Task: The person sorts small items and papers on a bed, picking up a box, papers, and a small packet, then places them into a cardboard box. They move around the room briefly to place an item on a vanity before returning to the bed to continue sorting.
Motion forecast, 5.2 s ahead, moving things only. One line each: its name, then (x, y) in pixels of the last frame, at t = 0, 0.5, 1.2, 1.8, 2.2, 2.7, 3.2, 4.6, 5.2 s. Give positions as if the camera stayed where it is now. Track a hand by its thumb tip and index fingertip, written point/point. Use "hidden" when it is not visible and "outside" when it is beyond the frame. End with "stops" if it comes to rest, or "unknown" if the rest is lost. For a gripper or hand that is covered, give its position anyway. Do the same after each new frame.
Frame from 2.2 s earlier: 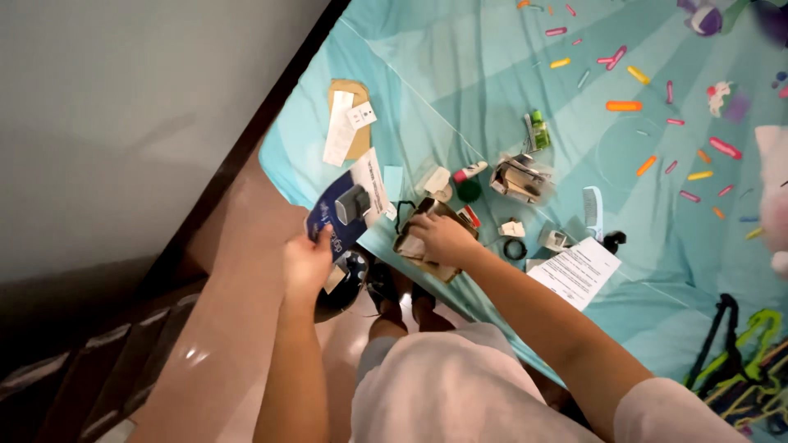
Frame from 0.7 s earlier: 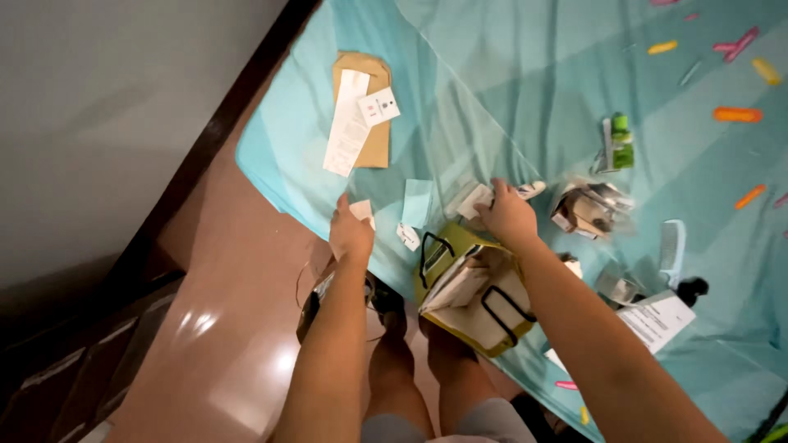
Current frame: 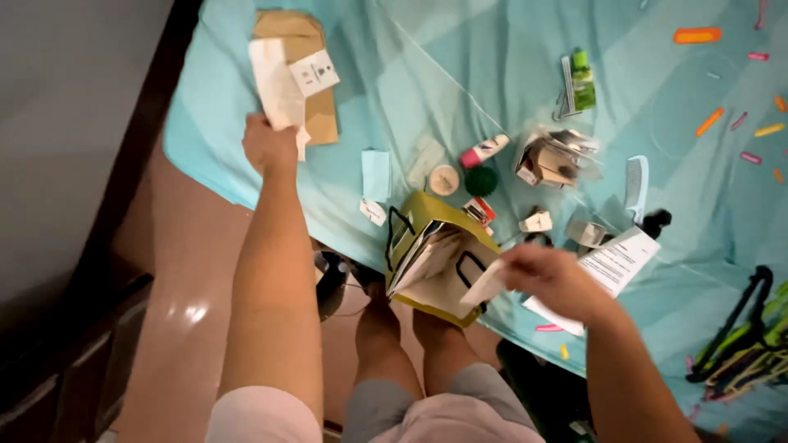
long white receipt: (284, 105) (285, 175) (405, 257) hidden hidden hidden hidden hidden hidden
small white paper slip: (267, 68) (243, 161) hidden hidden hidden hidden hidden hidden hidden
printed white document: (603, 271) (603, 271) (603, 271) (577, 262) (620, 285) outside outside outside (435, 315)
left hand: (301, 129)/(277, 121) (290, 195)/(265, 192) (441, 268)/(435, 268) (509, 343)/(510, 322) (526, 386)/(515, 360) outside outside outside (420, 336)/(407, 319)
right hand: (508, 278)/(502, 267) (495, 302)/(489, 284) (514, 350)/(503, 330) (552, 296)/(532, 296) (590, 332)/(591, 328) outside outside outside outside/(522, 414)

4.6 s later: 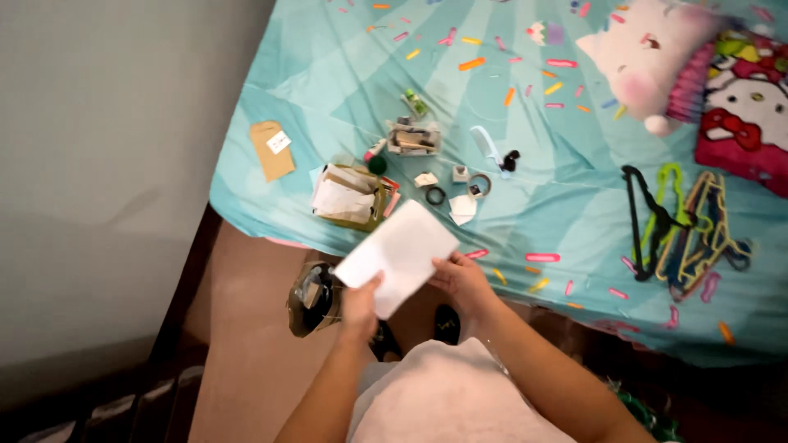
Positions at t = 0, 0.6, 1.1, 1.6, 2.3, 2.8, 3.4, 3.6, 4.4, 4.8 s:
yellow-green paper bag with black handles: (351, 197) (351, 197) (351, 197) (351, 197) (351, 197) (351, 197) (351, 197) (345, 192) (335, 187) (335, 187)
printed white document: (396, 257) (326, 191) (346, 191) (347, 190) (339, 186) stops
small red and white packet: (389, 185) (389, 185) (389, 185) (389, 185) (389, 185) (382, 186) (403, 185) (419, 186) (389, 188) (356, 194)
small pale green slip: hidden hidden hidden hidden hidden hidden (392, 191) (407, 193) (381, 196) (341, 200)
left hand: (380, 274)/(379, 263) (313, 191)/(310, 191) (338, 193)/(335, 190) (333, 190)/(330, 189) (301, 187)/(305, 203) (304, 183)/(291, 186) (336, 166)/(322, 156) (375, 184)/(361, 189) (346, 211)/(343, 215) (340, 202)/(339, 205)
right hand: (438, 259)/(432, 251) (397, 241)/(398, 239) (475, 267)/(475, 271) (445, 248)/(447, 252) (416, 216)/(425, 217) (387, 191)/(396, 186) (412, 187)/(411, 186) (425, 188)/(424, 187) (399, 191)/(400, 189) (365, 196)/(366, 195)

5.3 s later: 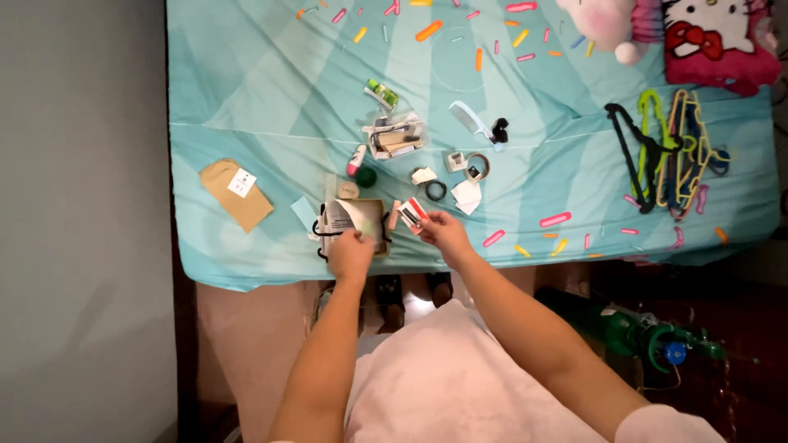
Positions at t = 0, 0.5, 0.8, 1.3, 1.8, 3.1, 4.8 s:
yellow-green paper bag with black handles: (353, 228) (351, 228) (346, 223) (382, 251) (430, 289) (579, 358) (564, 351)
printed white document: (350, 218) (350, 218) (371, 236) (407, 267) (451, 304) (591, 369) (570, 358)
small red and white packet: (412, 214) (479, 239) (512, 265) (573, 328) outside outside outside
left hand: (367, 235)/(359, 236) (390, 222)/(378, 230) (371, 220)/(376, 221) unknown
right hand: (424, 219)/(422, 216) (491, 249)/(488, 245) (516, 277)/(513, 272) (560, 331)/(558, 326) outside outside outside

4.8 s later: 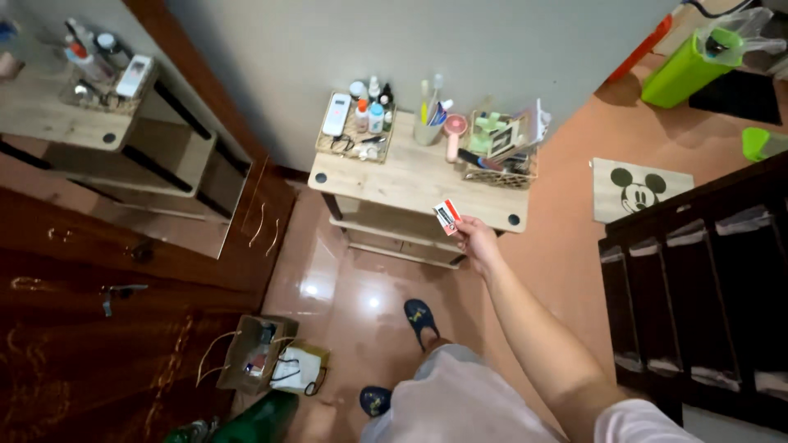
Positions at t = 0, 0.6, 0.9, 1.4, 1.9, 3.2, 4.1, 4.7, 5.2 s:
small red and white packet: (448, 217) (433, 185) (421, 178) (376, 174) (381, 180) hidden hidden hidden hidden
right hand: (458, 222)/(454, 220) (440, 196)/(437, 194) (429, 186)/(426, 183) (387, 177)/(384, 175) (374, 249)/(379, 250) outside outside outside outside

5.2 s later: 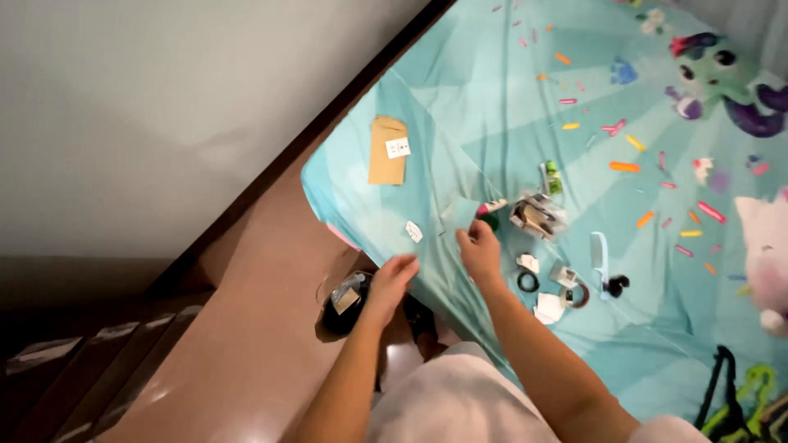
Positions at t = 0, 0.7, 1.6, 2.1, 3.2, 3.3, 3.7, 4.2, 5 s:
light blue folded paper: (461, 214) (408, 367) outside outside outside outside hidden hidden hidden
left hand: (414, 264)/(416, 258) (396, 367)/(437, 340) outside/(450, 415) outside outside outside outside outside (508, 320)/(503, 306)
right hand: (459, 233)/(463, 227) (414, 419)/(417, 410) outside outside outside outside outside outside (558, 347)/(545, 348)

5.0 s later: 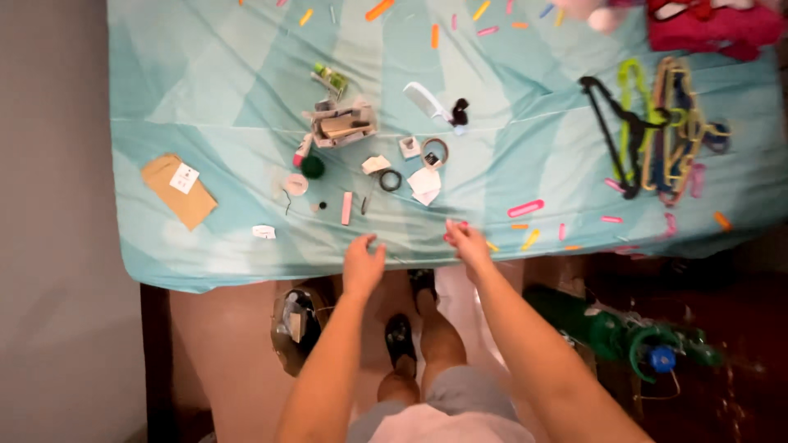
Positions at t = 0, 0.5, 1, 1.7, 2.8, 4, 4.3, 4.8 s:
folded white papers: (425, 186) (423, 190) (432, 193) (433, 162) (406, 246) (419, 247) (403, 256) (428, 303)
left hand: (382, 246)/(373, 237) (375, 170)/(371, 155) (363, 172)/(360, 173) (425, 175)/(438, 170) (378, 252)/(397, 228) (391, 237)/(400, 227) (373, 245)/(386, 235) (406, 316)/(417, 287)
right hand: (448, 224)/(447, 231) (426, 191)/(443, 201) (442, 196)/(444, 199) (448, 184)/(451, 173) (471, 241)/(443, 227) (456, 234)/(444, 240) (448, 242)/(435, 249) (456, 286)/(425, 286)

